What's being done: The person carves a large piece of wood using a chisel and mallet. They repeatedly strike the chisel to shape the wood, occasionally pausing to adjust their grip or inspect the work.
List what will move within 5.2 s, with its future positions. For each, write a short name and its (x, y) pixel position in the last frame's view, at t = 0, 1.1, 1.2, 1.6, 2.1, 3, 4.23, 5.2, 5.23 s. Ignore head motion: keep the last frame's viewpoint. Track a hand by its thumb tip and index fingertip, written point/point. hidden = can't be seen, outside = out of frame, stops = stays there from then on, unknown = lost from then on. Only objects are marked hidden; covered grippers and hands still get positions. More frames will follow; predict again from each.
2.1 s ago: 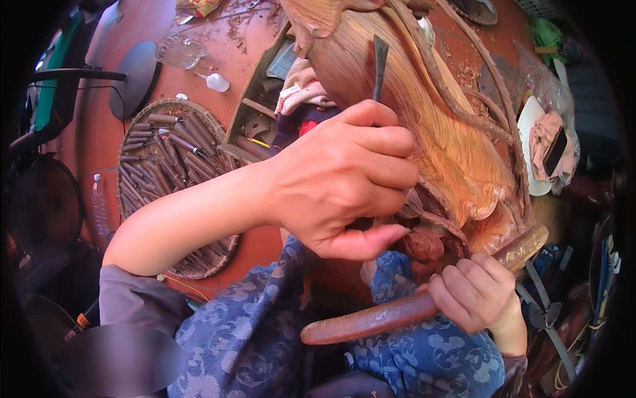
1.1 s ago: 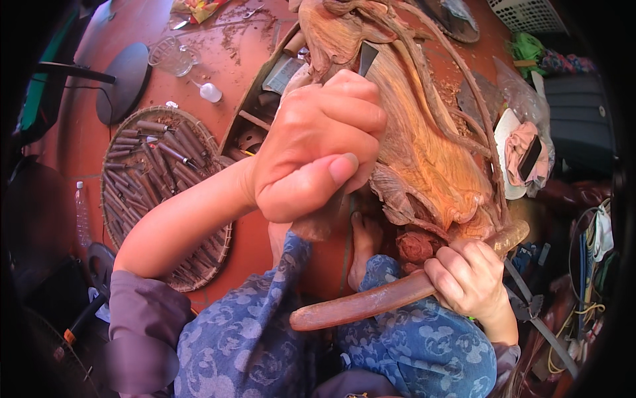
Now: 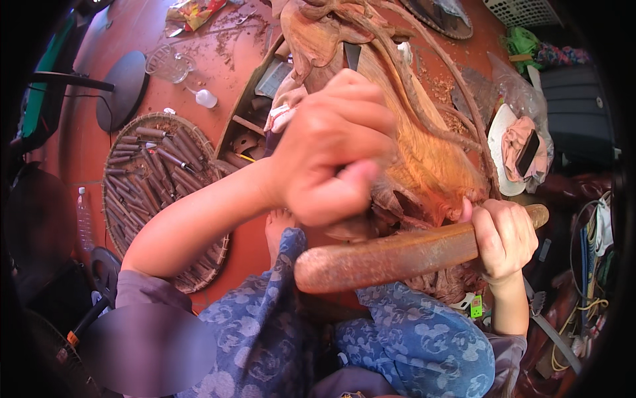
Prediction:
flat wood chisel: (353, 60) (390, 149) (392, 143) (390, 128) (385, 111) (378, 104) (368, 94) (361, 87) (361, 87)
long wooden mallet club: (422, 251) (504, 273) (494, 262) (475, 260) (476, 259) (483, 236) (496, 232) (509, 241) (511, 235)
left hand: (366, 189)/(346, 176) (449, 273)/(427, 241) (449, 259)/(419, 236) (447, 235)/(422, 215) (453, 216)/(425, 200) (453, 208)/(421, 196) (449, 195)/(413, 185) (453, 190)/(409, 178) (454, 190)/(409, 178)
right hand: (467, 202)/(478, 209) (506, 205)/(522, 220) (500, 196)/(517, 211) (481, 192)/(498, 209) (477, 197)/(496, 211) (493, 170)/(509, 181) (499, 160)/(515, 170) (504, 156)/(521, 166) (504, 154)/(521, 166)

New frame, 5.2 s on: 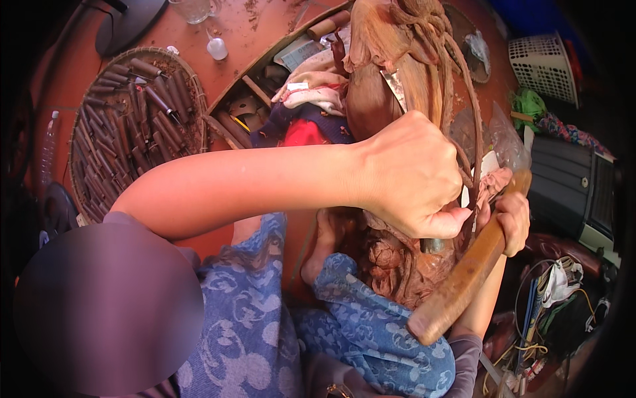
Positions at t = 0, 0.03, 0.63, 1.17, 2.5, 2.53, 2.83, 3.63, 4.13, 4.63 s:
flat wood chisel: (397, 93) (397, 92) (394, 85) (346, 156) (396, 141) (400, 135) (402, 129) (401, 119) (401, 115) (398, 105)
long wooden mallet club: (475, 266) (478, 261) (476, 250) (477, 270) (410, 294) (412, 290) (410, 282) (400, 287) (392, 281) (389, 273)
left hand: (448, 210)/(413, 188) (448, 211)/(413, 189) (455, 198)/(416, 178) (431, 266)/(401, 228) (439, 264)/(417, 222) (441, 258)/(417, 217) (455, 240)/(424, 204) (464, 235)/(426, 200) (463, 227)/(427, 193) (468, 223)/(430, 188)
right hand: (489, 194)/(501, 207) (490, 193)/(502, 207) (491, 179)/(503, 189) (486, 203)/(501, 216) (373, 295)/(377, 278) (373, 293)/(377, 275) (371, 281)/(384, 266) (360, 267)/(374, 264) (350, 266)/(365, 261) (340, 265)/(355, 263)

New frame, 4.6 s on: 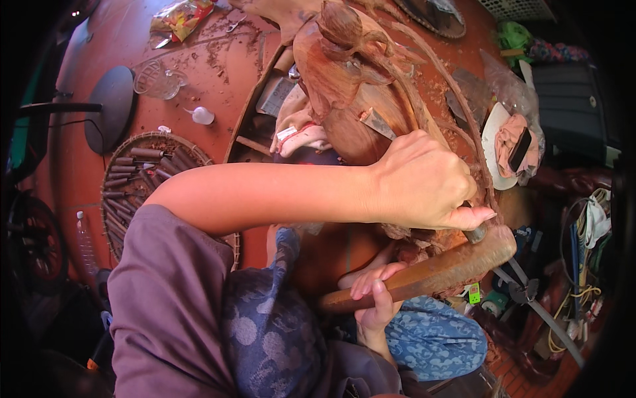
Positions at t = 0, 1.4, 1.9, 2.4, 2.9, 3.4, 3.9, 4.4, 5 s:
flat wood chisel: (382, 126) (372, 119) (372, 115) (388, 146) (381, 136) (381, 131) (374, 127) (367, 123) (360, 122)
long wooden mallet club: (420, 278) (414, 284) (424, 275) (427, 291) (419, 283) (414, 289) (398, 291) (405, 278) (404, 279)
left hand: (478, 221)/(435, 196) (477, 213)/(433, 184) (487, 203)/(440, 178) (462, 246)/(430, 216) (468, 237)/(428, 207) (468, 232)/(429, 203) (464, 231)/(422, 201) (461, 227)/(418, 198) (454, 234)/(410, 201)
right hand: (375, 283)/(389, 276) (363, 279)/(376, 274) (364, 283)/(385, 275) (391, 293)/(398, 282) (369, 284)/(385, 278) (364, 282)/(379, 278) (353, 282)/(370, 276) (350, 281)/(368, 276) (337, 285)/(357, 278)

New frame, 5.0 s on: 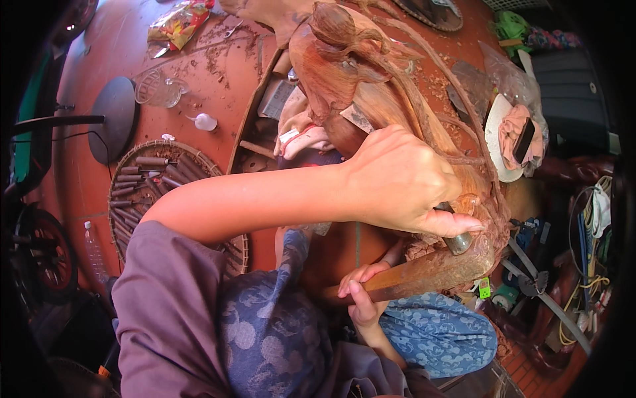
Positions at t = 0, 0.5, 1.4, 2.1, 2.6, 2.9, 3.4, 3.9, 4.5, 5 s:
flat wood chisel: (361, 120) (383, 134) (371, 119) (367, 114) (399, 136) (395, 129) (390, 124) (387, 118) (381, 114) (378, 110)
long wooden mallet club: (412, 277) (426, 286) (422, 277) (428, 275) (437, 285) (433, 276) (432, 275) (430, 281) (427, 271) (432, 270)
left hand: (460, 230)/(415, 198) (472, 237)/(433, 204) (478, 221)/(429, 192) (482, 219)/(434, 182) (478, 241)/(437, 207) (486, 227)/(441, 199) (486, 219)/(442, 191) (488, 213)/(441, 184) (491, 206)/(441, 176) (495, 197)/(443, 172)
right hand: (346, 284)/(366, 277) (375, 287)/(391, 278) (363, 279)/(383, 273) (366, 284)/(386, 274) (390, 287)/(403, 277) (387, 281)/(400, 273) stops

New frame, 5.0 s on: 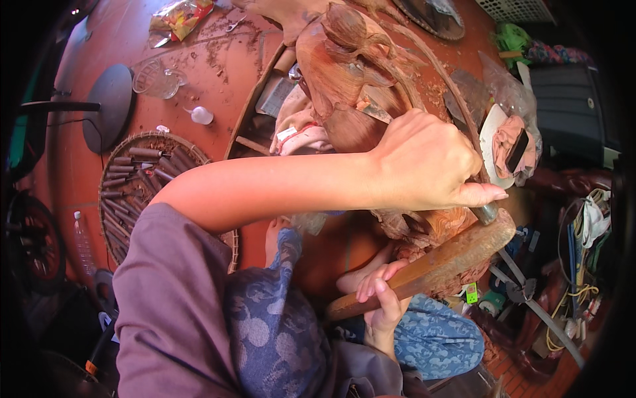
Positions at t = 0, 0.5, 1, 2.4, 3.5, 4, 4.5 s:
flat wood chisel: (379, 113) (376, 110) (432, 214) (359, 121) (362, 116) (357, 118) (366, 116)
long wooden mallet club: (423, 273) (441, 271) (445, 278) (398, 304) (416, 284) (410, 290) (418, 282)
left hand: (488, 204)/(439, 177) (497, 186)/(452, 165) (480, 275)/(460, 223) (353, 244)/(339, 216) (358, 248)/(353, 225) (348, 241)/(351, 217) (362, 234)/(360, 214)
right hand: (378, 283)/(391, 276) (392, 280)/(405, 271) (402, 283)/(410, 268) (425, 267)/(437, 277) (447, 239)/(456, 255) (435, 249)/(444, 263) (450, 235)/(460, 247)

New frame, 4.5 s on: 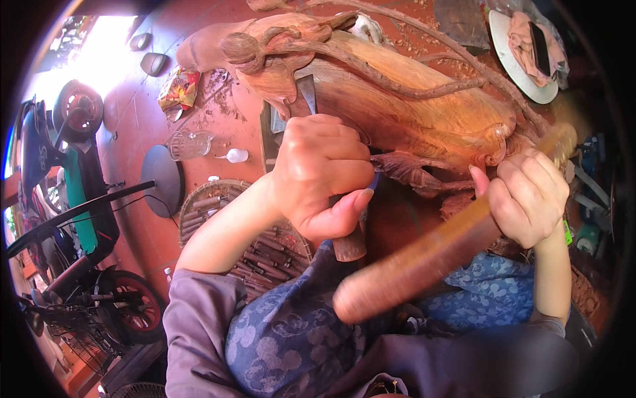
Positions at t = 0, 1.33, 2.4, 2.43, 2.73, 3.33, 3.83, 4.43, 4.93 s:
flat wood chisel: (309, 98) (308, 103) (308, 97) (308, 97) (305, 96) (308, 97) (308, 93) (306, 97) (342, 111)
long wooden mallet club: (459, 240) (453, 244) (446, 247) (449, 252) (440, 249) (435, 254) (438, 259) (437, 260) (449, 257)
left hand: (362, 205)/(356, 186) (352, 221)/(348, 193) (355, 214)/(352, 187) (353, 216)/(351, 187) (333, 216)/(342, 188) (347, 214)/(349, 188) (330, 206)/(316, 187) (337, 212)/(342, 188) (387, 237)/(356, 216)
right hand: (481, 172)/(494, 182) (469, 176)/(490, 185) (469, 178)/(486, 184) (468, 178)/(485, 184) (460, 181)/(475, 189) (452, 196)/(471, 209) (460, 196)/(478, 207) (459, 201)/(476, 208) (469, 205)/(477, 210)

